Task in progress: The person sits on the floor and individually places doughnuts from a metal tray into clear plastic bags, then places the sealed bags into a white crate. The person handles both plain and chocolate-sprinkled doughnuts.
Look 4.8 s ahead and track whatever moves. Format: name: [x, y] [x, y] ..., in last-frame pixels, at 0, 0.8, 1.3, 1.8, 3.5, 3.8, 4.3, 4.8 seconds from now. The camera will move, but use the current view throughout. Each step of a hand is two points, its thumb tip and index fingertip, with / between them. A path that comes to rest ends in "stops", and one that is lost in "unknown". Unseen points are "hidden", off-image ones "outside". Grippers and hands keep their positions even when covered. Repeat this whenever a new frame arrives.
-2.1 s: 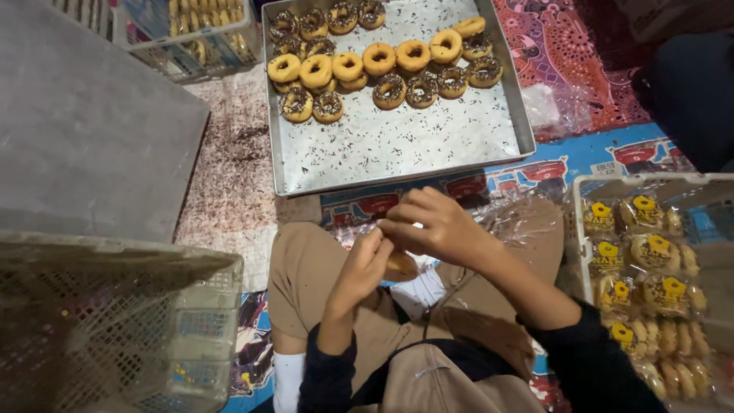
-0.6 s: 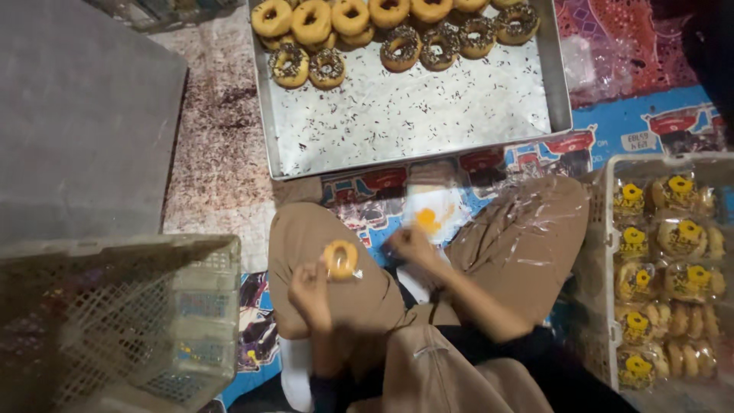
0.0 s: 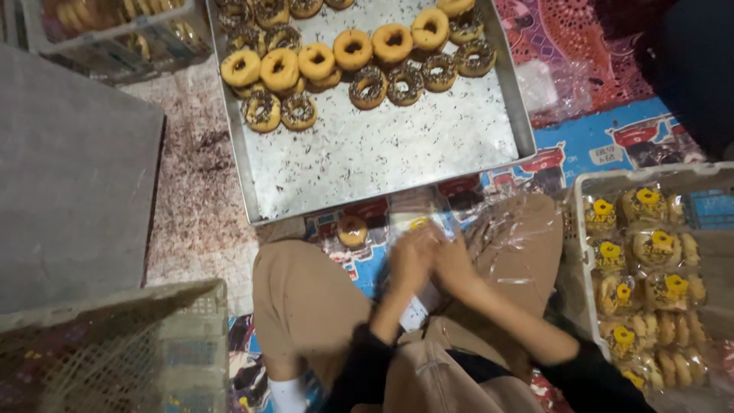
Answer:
chocolate-sprinkled doughnut: [368, 87] [346, 116] [376, 232] [352, 252] [360, 272] [362, 296] [322, 291] [354, 225]
clear plastic bag with yellow logo: [420, 227] [273, 217] [353, 233] [360, 263] [361, 275] [360, 296] [323, 296] [354, 225]
left hand: [431, 238]/[433, 228] [252, 221]/[273, 206] [333, 230]/[343, 197] [372, 250]/[364, 207] [350, 291]/[338, 267] [327, 276]/[333, 269] [304, 300]/[305, 305] [354, 225]/[339, 223]
right hand: [424, 250]/[417, 231] [348, 136]/[358, 102] [383, 261]/[395, 229] [391, 255]/[402, 239] [387, 297]/[391, 230] [359, 286]/[356, 256] [352, 287]/[349, 290] [408, 226]/[410, 224]

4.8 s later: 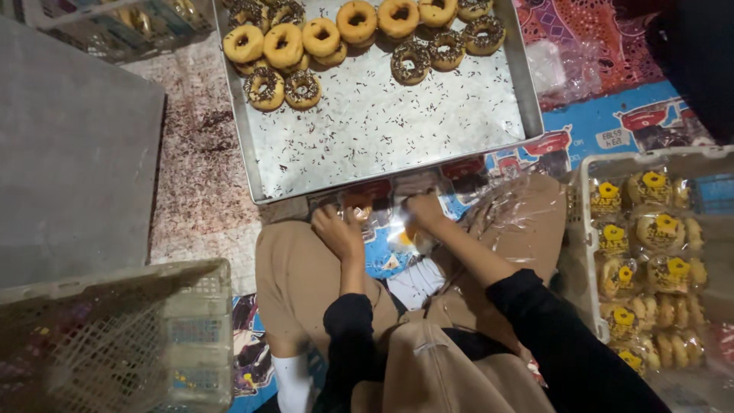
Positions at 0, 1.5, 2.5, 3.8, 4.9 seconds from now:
chocolate-sprinkled doughnut: [411, 63] [334, 220] [396, 312] [321, 291] hidden
clear plastic bag with yellow logo: [407, 233] [325, 214] [395, 305] [322, 293] hidden
clear plastic bag with yellow logo: hidden hidden hidden [409, 232] [305, 209]
left hand: [355, 211]/[341, 209] [314, 213]/[313, 178] [385, 265]/[386, 263] [308, 294]/[307, 305] [278, 199]/[290, 194]
right hand: [409, 214]/[412, 212] [361, 243]/[366, 211] [403, 266]/[394, 251] [359, 273]/[360, 279] [407, 106]/[422, 102]

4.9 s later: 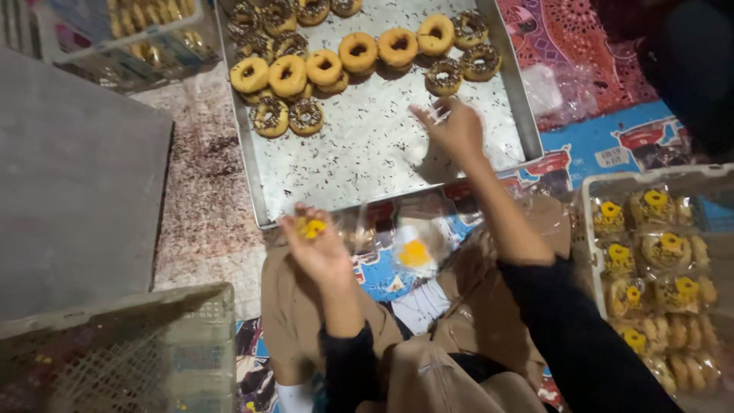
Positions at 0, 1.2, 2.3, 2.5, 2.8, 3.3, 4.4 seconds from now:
chocolate-sprinkled doughnut: [443, 77] [341, 271] [389, 289] [350, 297] [349, 296] [308, 273] [414, 284]
clear plastic bag with yellow logo: [311, 227] [304, 262] [385, 279] [345, 286] [347, 283] [310, 273] [412, 284]
left hand: [284, 219]/[296, 214] [302, 283]/[288, 219] [373, 272]/[377, 262] [336, 275]/[332, 254] [331, 297]/[317, 284] [289, 294]/[289, 292] [383, 261]/[400, 253]
right hand: [412, 125]/[426, 120] [353, 292]/[357, 256] [407, 252]/[410, 243] [425, 236]/[428, 211] [348, 294]/[343, 261] [340, 268]/[340, 276] [420, 276]/[409, 253]

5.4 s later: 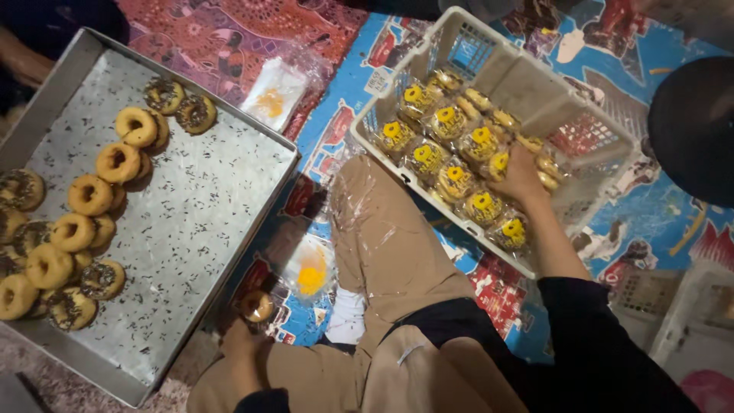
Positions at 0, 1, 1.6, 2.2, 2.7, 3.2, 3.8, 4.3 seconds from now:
chocolate-sprinkled doughnut: hidden [275, 295] [315, 299] [338, 261] [386, 263] [535, 177] hidden hidden
chocolate-sprinkled doughnut: [501, 164] [519, 165] stops
clear plastic bag with yellow logo: hidden [275, 295] [320, 297] [340, 257] [386, 263] [535, 177] hidden hidden
clear plastic bag with yellow logo: [501, 164] [519, 165] stops
left hand: [273, 333]/[245, 325] [300, 298]/[260, 272] [291, 340]/[302, 262] [251, 281]/[306, 231] [354, 244]/[384, 229] [250, 325]/[250, 309] outside outside
right hand: [491, 180]/[515, 147] [417, 236]/[409, 185] [331, 325]/[297, 273] [342, 287]/[319, 212] [395, 288]/[369, 238] [535, 199]/[549, 168] [266, 343]/[260, 343] [304, 292]/[310, 286]

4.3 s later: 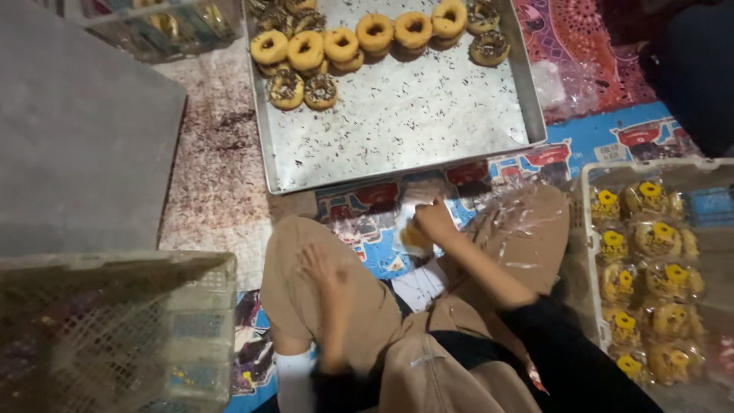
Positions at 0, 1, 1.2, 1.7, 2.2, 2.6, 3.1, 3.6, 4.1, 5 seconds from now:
chocolate-sprinkled doughnut: [320, 92] [329, 99] [365, 200] [352, 206] [410, 279] [415, 277] [371, 232] [351, 246] [353, 245] [358, 225]
clear plastic bag with yellow logo: [414, 232] [250, 213] [290, 198] [343, 208] [411, 276] [418, 274] [371, 233] [350, 238] [352, 247] [358, 226]
clear plastic bag with yellow logo: hidden hidden hidden hidden hidden hidden hidden [421, 225] [415, 221] [333, 193]
left hand: [295, 276]/[293, 251] [226, 218]/[239, 201] [263, 203]/[277, 183] [323, 206]/[315, 175] [405, 245]/[412, 236] [410, 248]/[415, 253] [379, 257]/[344, 236] [321, 228]/[321, 224] [339, 247]/[321, 244] [312, 188]/[323, 180]
right hand: [414, 222]/[420, 223] [317, 122]/[329, 88] [361, 215]/[367, 177] [372, 235]/[377, 204] [404, 249]/[398, 233] [419, 244]/[417, 235] [381, 259]/[381, 204] [363, 213]/[359, 216] [416, 218]/[422, 211] [439, 139]/[441, 111]

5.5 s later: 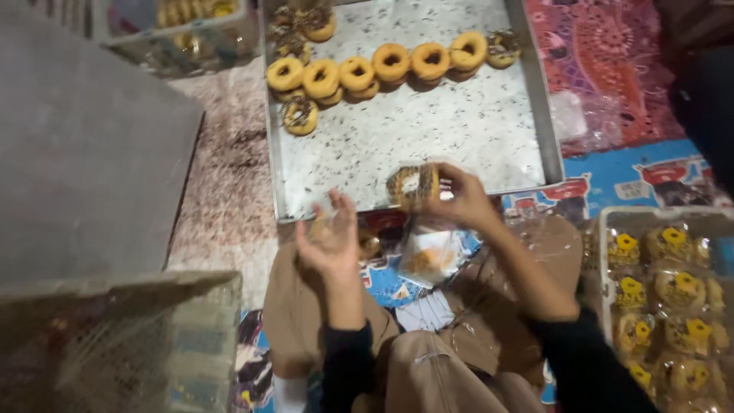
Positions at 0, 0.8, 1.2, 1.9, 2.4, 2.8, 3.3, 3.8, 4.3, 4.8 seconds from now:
chocolate-sprinkled doughnut: [413, 187] [348, 276] [422, 344] [374, 329] [365, 313] [341, 281] [363, 252] [363, 252] [363, 252] hidden
chocolate-sprinkled doughnut: [299, 116] [299, 116] [299, 116] [299, 116] [299, 116] [299, 116] [299, 116] [299, 116] [299, 116] [349, 243]
clear plastic bag with yellow logo: [325, 227] [348, 266] [416, 330] [370, 319] [364, 304] [341, 281] [363, 252] [363, 252] [363, 252] hidden
clear plastic bag with yellow logo: hidden hidden hidden hidden hidden [428, 274] [422, 269] [412, 277] [203, 288] [269, 245]
left hand: [300, 227]/[314, 213] [352, 260]/[353, 221] [399, 282]/[406, 283] [358, 297]/[367, 280] [331, 293]/[329, 278] [324, 290]/[321, 286] [320, 272]/[308, 254] [400, 284]/[393, 273] [193, 290]/[205, 280] [254, 251]/[272, 226]
right hand: [426, 198]/[427, 165] [387, 289]/[412, 274] [403, 300]/[400, 281] [469, 242]/[463, 226] [367, 307]/[361, 275] [368, 278]/[364, 282] [427, 255]/[431, 252] [415, 290]/[402, 276] [280, 159]/[310, 122] [348, 261]/[352, 227]

